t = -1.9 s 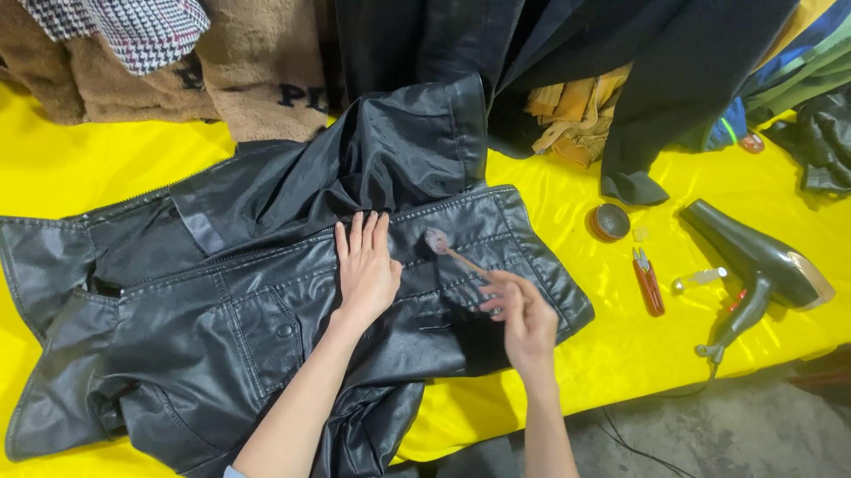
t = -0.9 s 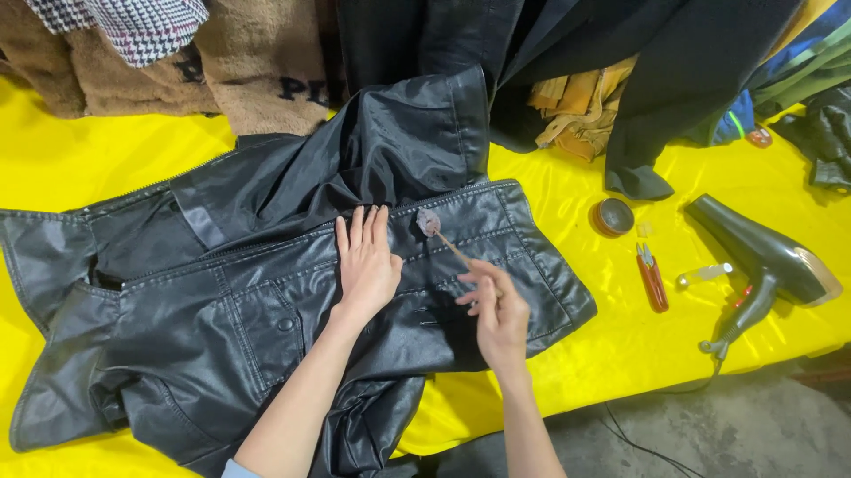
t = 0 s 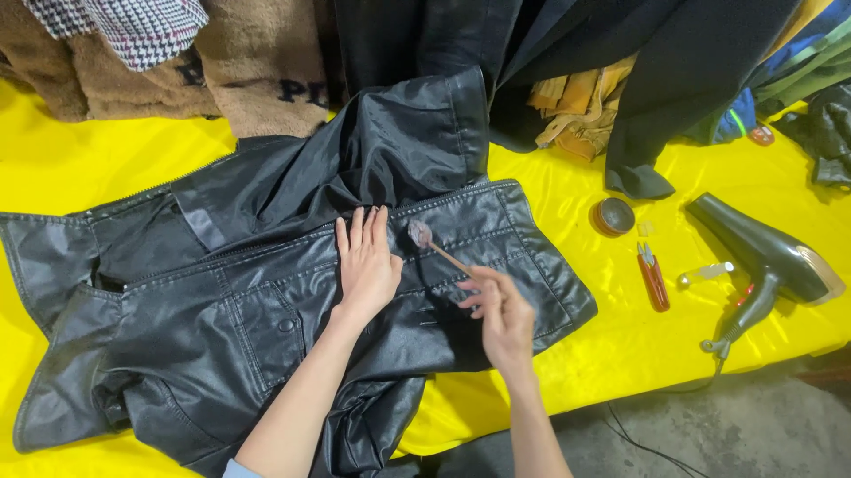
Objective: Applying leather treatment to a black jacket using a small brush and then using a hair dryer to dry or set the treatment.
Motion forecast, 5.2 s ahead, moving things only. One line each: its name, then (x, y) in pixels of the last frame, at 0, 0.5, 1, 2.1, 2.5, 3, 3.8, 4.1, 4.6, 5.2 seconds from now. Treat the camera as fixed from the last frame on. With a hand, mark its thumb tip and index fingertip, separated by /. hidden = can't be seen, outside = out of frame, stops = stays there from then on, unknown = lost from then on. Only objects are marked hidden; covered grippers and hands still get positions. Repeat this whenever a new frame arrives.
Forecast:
wooden-handled dauber brush: (443, 252) (458, 257) (523, 235) (526, 233) (531, 233) (535, 231) (534, 236) (512, 238) (658, 226) (639, 242)
right hand: (490, 280)/(473, 269) (510, 278)/(491, 269) (560, 268)/(546, 253) (563, 258)/(548, 247) (571, 256)/(558, 247) (573, 254)/(556, 244) (582, 259)/(564, 251) (565, 259)/(545, 250) (682, 251)/(673, 240) (644, 278)/(661, 261)

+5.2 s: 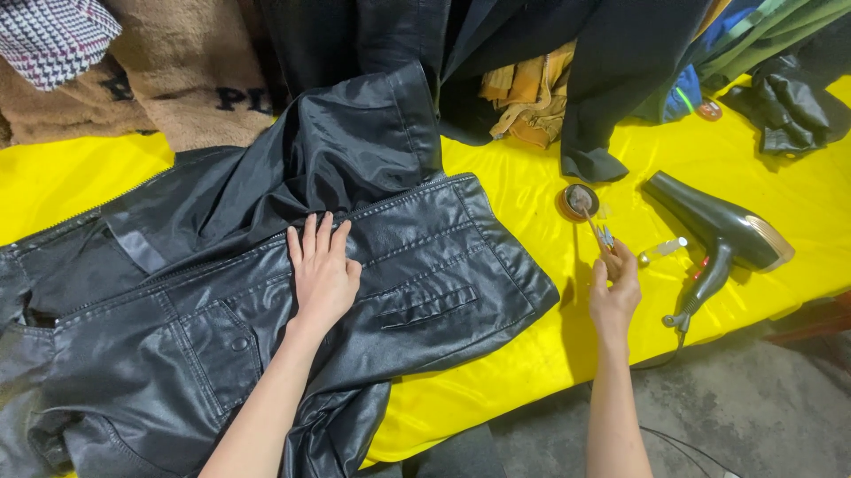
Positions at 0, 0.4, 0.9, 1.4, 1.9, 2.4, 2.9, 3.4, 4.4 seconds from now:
small clear spray bottle with white top: (664, 250) (664, 250) (685, 243) (404, 236) (392, 237) (453, 223) (469, 214) (419, 232) (479, 212)
right hand: (601, 262)/(616, 244) (671, 244)/(731, 240) (677, 230)/(691, 227) (396, 244)/(405, 200) (383, 242)/(382, 217) (444, 223)/(455, 204) (461, 214)/(469, 196) (410, 231)/(414, 209) (474, 205)/(483, 188)

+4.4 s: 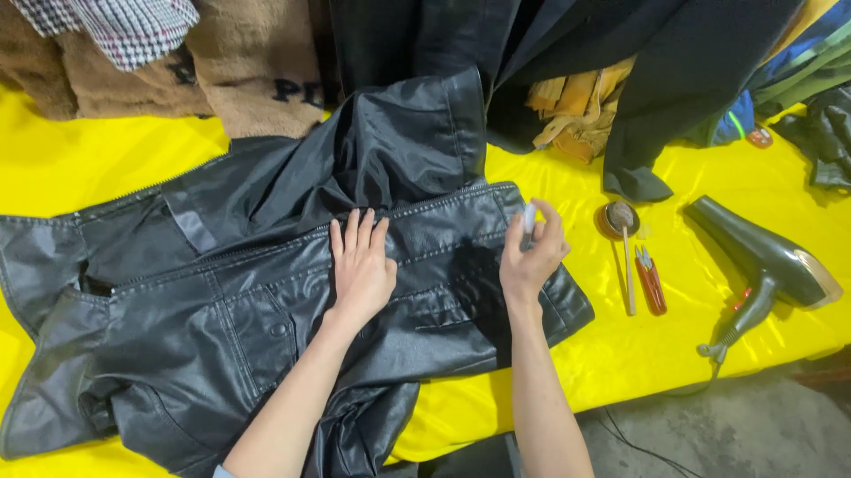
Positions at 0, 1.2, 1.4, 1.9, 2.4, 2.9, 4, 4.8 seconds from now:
small clear spray bottle with white top: (528, 223) (431, 256) (433, 252) (450, 242) (505, 229) (509, 229) (432, 250) (733, 276)
right hand: (519, 215)/(531, 199) (417, 258)/(419, 238) (420, 256)/(421, 233) (435, 242)/(441, 220) (493, 226)/(500, 212) (498, 226)/(505, 211) (421, 254)/(424, 235) (728, 265)/(745, 269)

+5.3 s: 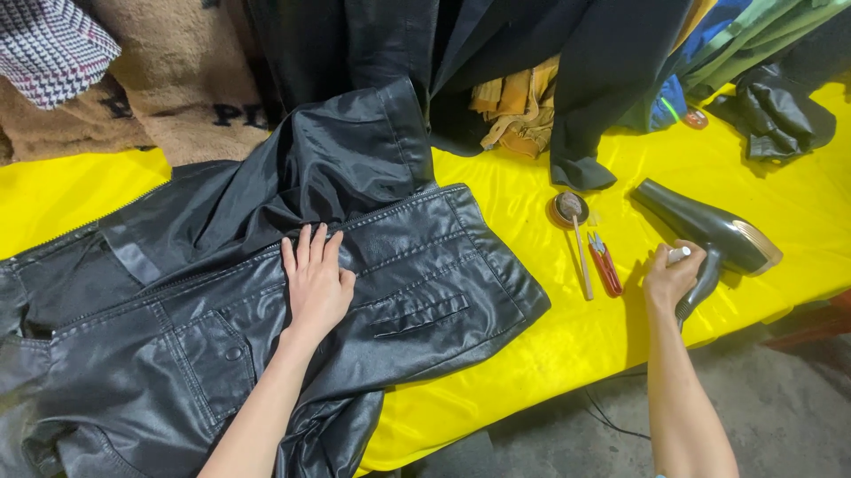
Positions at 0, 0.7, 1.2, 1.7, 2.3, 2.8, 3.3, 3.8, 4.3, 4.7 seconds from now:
wooden-handled dauber brush: (580, 244) (580, 244) (580, 244) (580, 245) (592, 235) (601, 236) (605, 231) (487, 230) (428, 259) (421, 256)
small clear spray bottle with white top: (673, 256) (660, 246) (654, 250) stops
right hand: (666, 245)/(681, 245) (647, 239)/(668, 234) (663, 229)/(707, 218) (582, 274)/(592, 272) (612, 259)/(609, 257) (619, 254)/(613, 247) (623, 250)/(618, 245) (515, 255)/(507, 241) (456, 294)/(444, 274) (446, 289)/(435, 271)

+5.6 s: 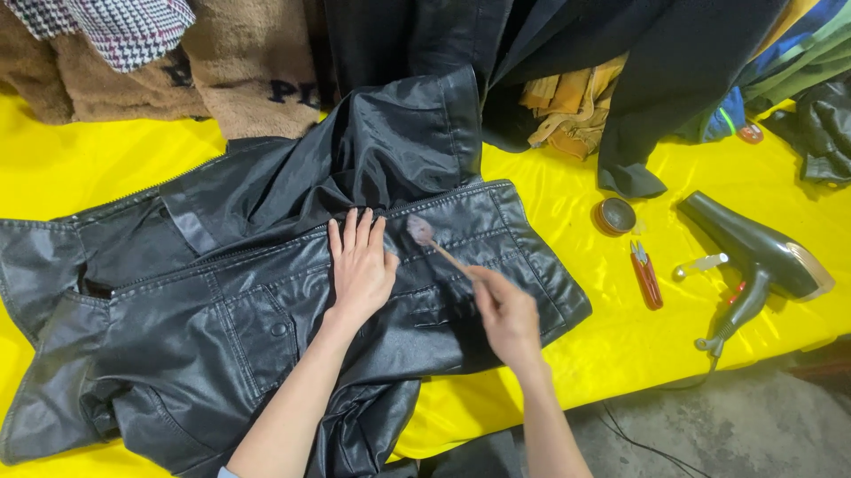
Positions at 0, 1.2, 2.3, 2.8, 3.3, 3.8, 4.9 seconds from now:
wooden-handled dauber brush: (449, 258) (510, 248) (452, 247) (453, 254) (484, 258) (512, 250) (535, 241)
right hand: (478, 287)/(467, 270) (524, 288)/(517, 267) (481, 281)/(470, 263) (481, 287)/(471, 269) (509, 292)/(499, 275) (535, 288)/(527, 269) (556, 287)/(551, 268)

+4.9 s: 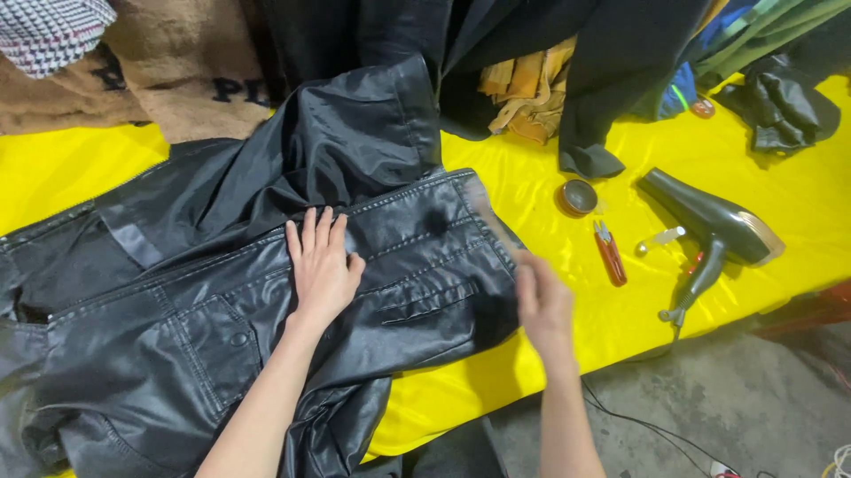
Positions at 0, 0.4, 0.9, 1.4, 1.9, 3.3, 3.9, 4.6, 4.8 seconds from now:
wooden-handled dauber brush: (497, 228) (515, 234) (436, 229) (458, 225) (467, 247) (426, 265) (394, 258) (467, 229) (451, 234)
right hand: (521, 272)/(515, 254) (539, 269)/(534, 250) (460, 262)/(453, 246) (483, 255)/(475, 237) (494, 280)/(488, 259) (452, 300)/(442, 282) (422, 284)/(410, 271) (487, 265)/(482, 245) (478, 266)/(470, 247)

